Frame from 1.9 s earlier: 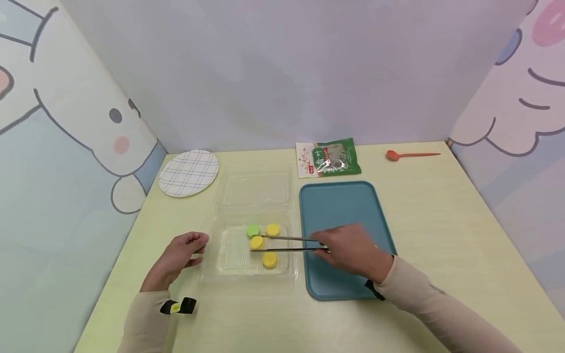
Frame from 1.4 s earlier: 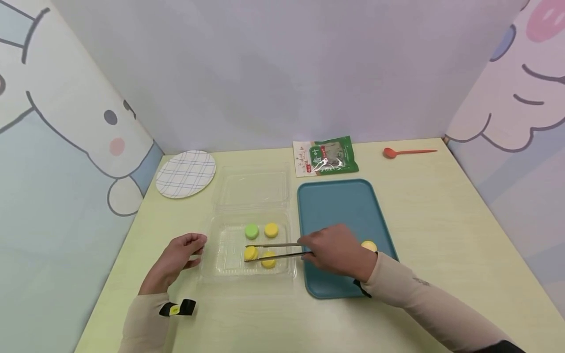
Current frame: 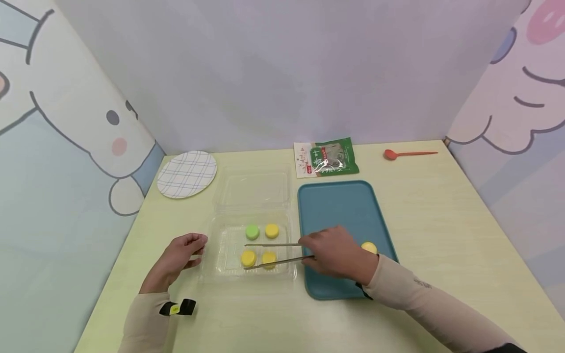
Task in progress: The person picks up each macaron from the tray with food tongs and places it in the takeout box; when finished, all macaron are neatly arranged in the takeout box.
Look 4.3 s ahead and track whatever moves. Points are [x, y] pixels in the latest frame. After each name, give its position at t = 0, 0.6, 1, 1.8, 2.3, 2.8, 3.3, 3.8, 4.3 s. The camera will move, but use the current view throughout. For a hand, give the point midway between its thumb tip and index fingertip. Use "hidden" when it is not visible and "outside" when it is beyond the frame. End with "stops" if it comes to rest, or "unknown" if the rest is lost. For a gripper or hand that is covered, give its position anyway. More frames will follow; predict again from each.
metal food tongs: [289, 252] [298, 246] [307, 240] [333, 237] [355, 241] [375, 248] [394, 258] [407, 268] [409, 270]
right hand: [303, 260] [314, 254] [326, 250] [357, 251] [375, 255] [400, 265] [421, 277] [435, 290] [435, 292]

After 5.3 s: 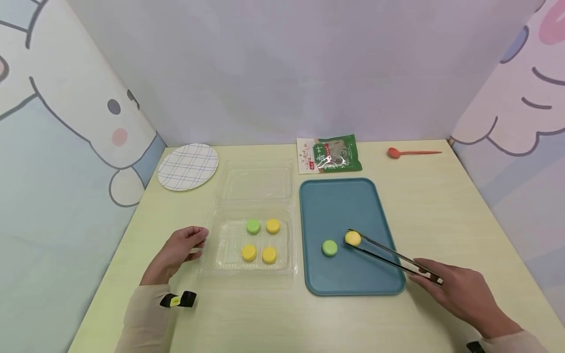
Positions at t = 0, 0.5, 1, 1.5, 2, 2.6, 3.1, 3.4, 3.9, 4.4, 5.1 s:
metal food tongs: [394, 258] [377, 249] [361, 242] [337, 234] [314, 230] [290, 229] [275, 226] [268, 224] [265, 224] [265, 222] [272, 225]
yellow macaron: [353, 238] [337, 232] [322, 228] [297, 223] [276, 222] [251, 225] [238, 226] [233, 227] stops
right hand: [416, 277] [399, 266] [382, 255] [361, 246] [335, 241] [311, 239] [293, 234] [284, 232] [278, 231] [277, 229] [287, 232]

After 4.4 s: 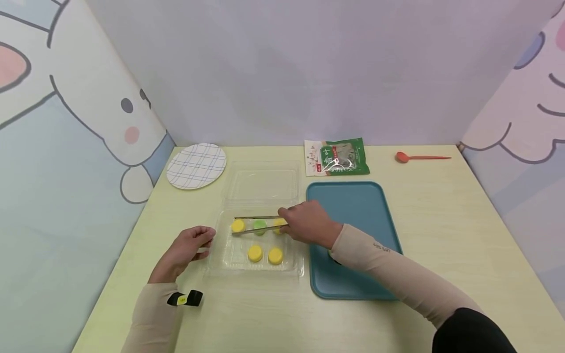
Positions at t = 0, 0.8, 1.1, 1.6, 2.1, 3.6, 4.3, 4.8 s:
metal food tongs: [272, 223] [278, 226] [284, 226] [295, 229] [314, 230] [365, 247] [374, 257] [375, 261]
right hand: [284, 230] [293, 233] [300, 235] [313, 239] [333, 242] [389, 263] [398, 274] [400, 278]

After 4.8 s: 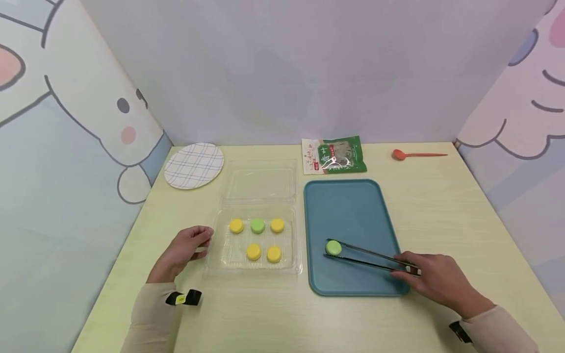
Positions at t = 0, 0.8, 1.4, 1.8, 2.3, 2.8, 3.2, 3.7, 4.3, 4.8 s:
metal food tongs: [373, 258] [375, 249] [362, 239] [344, 237] [318, 238] [295, 241] [281, 243] [269, 245] [266, 248] [275, 245]
green macaron: [334, 247] [335, 238] [321, 229] [303, 230] [278, 235] [255, 239] [242, 242] [232, 249] stops
right hand: [397, 274] [399, 266] [389, 253] [369, 248] [341, 247] [313, 250] [297, 251] [284, 254] [280, 257] [287, 254]

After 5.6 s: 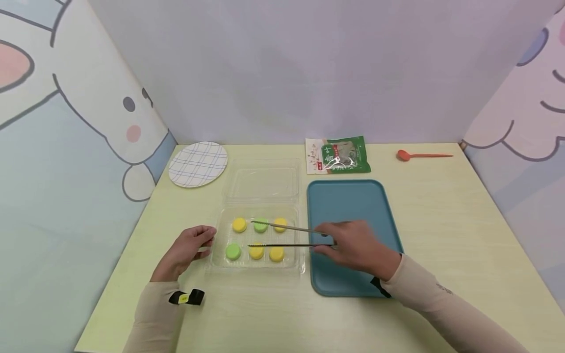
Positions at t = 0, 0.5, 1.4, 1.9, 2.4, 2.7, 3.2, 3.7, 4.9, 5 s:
metal food tongs: [297, 237] [319, 233] [375, 226] [395, 224] [417, 215] [424, 219] [421, 231] stops
right hand: [316, 246] [340, 245] [397, 244] [417, 245] [433, 242] [438, 244] [429, 253] unknown

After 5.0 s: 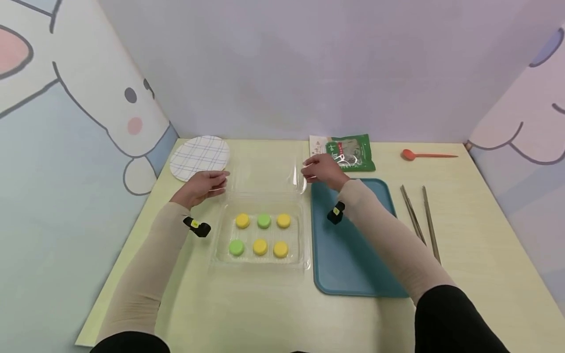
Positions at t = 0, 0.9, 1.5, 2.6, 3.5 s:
clear plastic takeout box: [264, 220] [266, 206] [264, 212] stops
left hand: [224, 176] [218, 171] [213, 193] [214, 216] [217, 239]
right hand: [303, 168] [307, 169] [307, 197] [309, 216] [308, 236]

